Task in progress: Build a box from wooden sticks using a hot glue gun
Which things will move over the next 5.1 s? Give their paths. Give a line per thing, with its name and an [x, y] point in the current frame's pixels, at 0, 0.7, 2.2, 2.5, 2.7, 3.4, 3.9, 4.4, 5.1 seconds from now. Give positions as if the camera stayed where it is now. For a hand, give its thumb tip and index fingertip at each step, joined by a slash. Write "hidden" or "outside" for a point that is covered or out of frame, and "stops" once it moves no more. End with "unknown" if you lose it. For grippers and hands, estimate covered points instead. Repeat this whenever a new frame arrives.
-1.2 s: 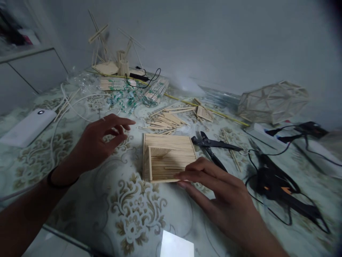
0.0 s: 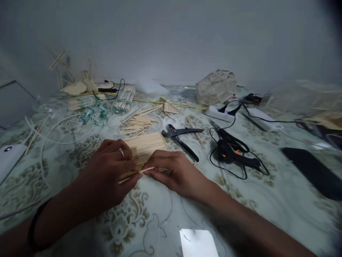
black cutting pliers: [177, 135] [177, 135] hidden hidden [182, 202] [160, 200] [154, 197] [156, 193] [183, 155]
thin wooden stick: [136, 174] [131, 176] [149, 171] [148, 170] [147, 170] [145, 168] hidden hidden hidden
left hand: [136, 167]/[137, 175] [136, 166]/[132, 177] [143, 170]/[136, 178] [144, 174]/[136, 179] [144, 174]/[133, 177] [141, 172]/[133, 174] [140, 170]/[131, 175] [139, 170]/[130, 175] [138, 171]/[127, 175]
right hand: [145, 172]/[141, 174] [159, 162]/[157, 147] unknown

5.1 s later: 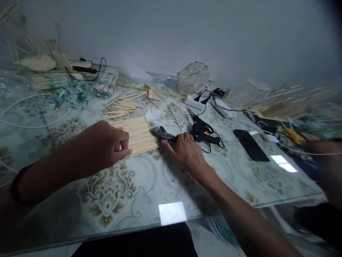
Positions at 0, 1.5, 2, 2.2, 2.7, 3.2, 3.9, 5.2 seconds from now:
black cutting pliers: [166, 136] [158, 166] stops
black hot glue gun: [203, 133] [223, 112] [164, 124] [141, 144] [140, 149] [141, 150] [142, 150] [157, 146]
left hand: [126, 149]/[115, 154] [81, 131]/[82, 125] [99, 153]/[99, 129] [114, 179]/[104, 132] [115, 162]/[106, 139] stops
right hand: [164, 141]/[174, 141] [217, 120]/[216, 130] [152, 138]/[157, 141] [130, 160]/[143, 159] [129, 164]/[137, 163] [131, 163]/[138, 159] [130, 163]/[140, 162] [147, 160]/[143, 146]

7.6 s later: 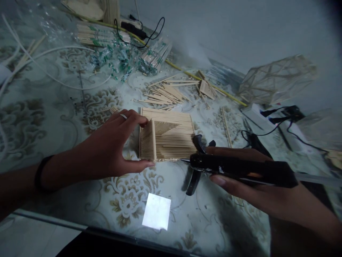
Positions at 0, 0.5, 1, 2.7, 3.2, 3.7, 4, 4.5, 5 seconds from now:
black hot glue gun: hidden hidden [247, 171] [232, 170] [268, 161] [270, 163] stops
thin wooden stick: hidden hidden hidden hidden hidden [226, 178] [208, 168] [177, 159] [173, 160]
left hand: [149, 158]/[148, 128] [148, 157]/[148, 129] [147, 158]/[148, 129] [150, 156]/[147, 128] [119, 108]/[142, 100] [220, 180]/[182, 172] [205, 175]/[186, 168] [152, 176]/[162, 110] [156, 169]/[156, 118]

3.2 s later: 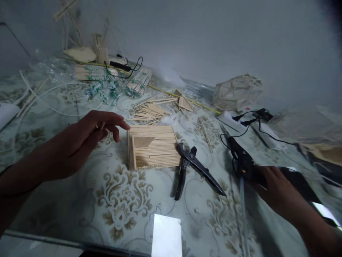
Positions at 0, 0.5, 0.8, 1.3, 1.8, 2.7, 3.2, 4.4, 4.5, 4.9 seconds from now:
thin wooden stick: hidden [167, 171] [158, 166] [149, 165] [147, 166] [151, 164] [151, 165] [149, 168] stops
left hand: [107, 131]/[123, 124] [162, 172]/[149, 173] [160, 172]/[153, 170] [137, 183]/[140, 129] [139, 176]/[136, 135] [135, 166]/[135, 137] [134, 165]/[134, 137] [126, 149]/[130, 129] [115, 129]/[115, 130] [141, 167]/[140, 184]
right hand: [239, 173]/[249, 174] [225, 180]/[220, 162] [164, 167]/[164, 172] [166, 164]/[167, 166] [163, 167]/[162, 168] [165, 163]/[162, 166] [165, 164]/[165, 167] [177, 144]/[178, 150] [191, 132]/[189, 142] [186, 107]/[188, 127]

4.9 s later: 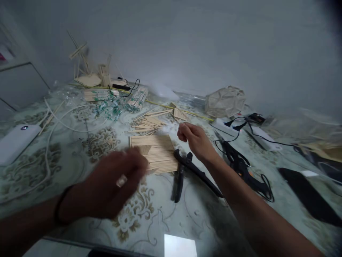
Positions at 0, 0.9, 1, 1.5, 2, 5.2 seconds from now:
left hand: [141, 166]/[140, 179] [272, 254]/[282, 241] [262, 224]/[262, 205] [226, 168]/[216, 162] [221, 162]/[221, 173] [130, 179]/[137, 154]
right hand: [176, 120]/[181, 135] [181, 95]/[180, 97] [184, 94]/[183, 97] [204, 85]/[197, 94] [193, 78]/[185, 92] unknown

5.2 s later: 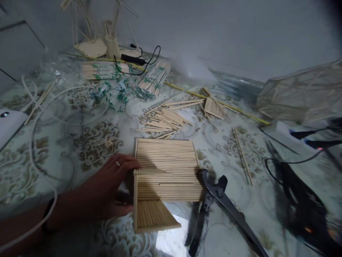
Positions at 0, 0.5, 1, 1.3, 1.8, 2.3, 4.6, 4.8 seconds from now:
short wooden stick: hidden hidden hidden hidden [162, 187] [162, 189] [172, 188] [171, 192]
left hand: [129, 197]/[140, 169] [129, 196]/[138, 169] [129, 190]/[135, 171] [129, 192]/[137, 171] [129, 191]/[138, 172] [130, 187]/[138, 171] unknown

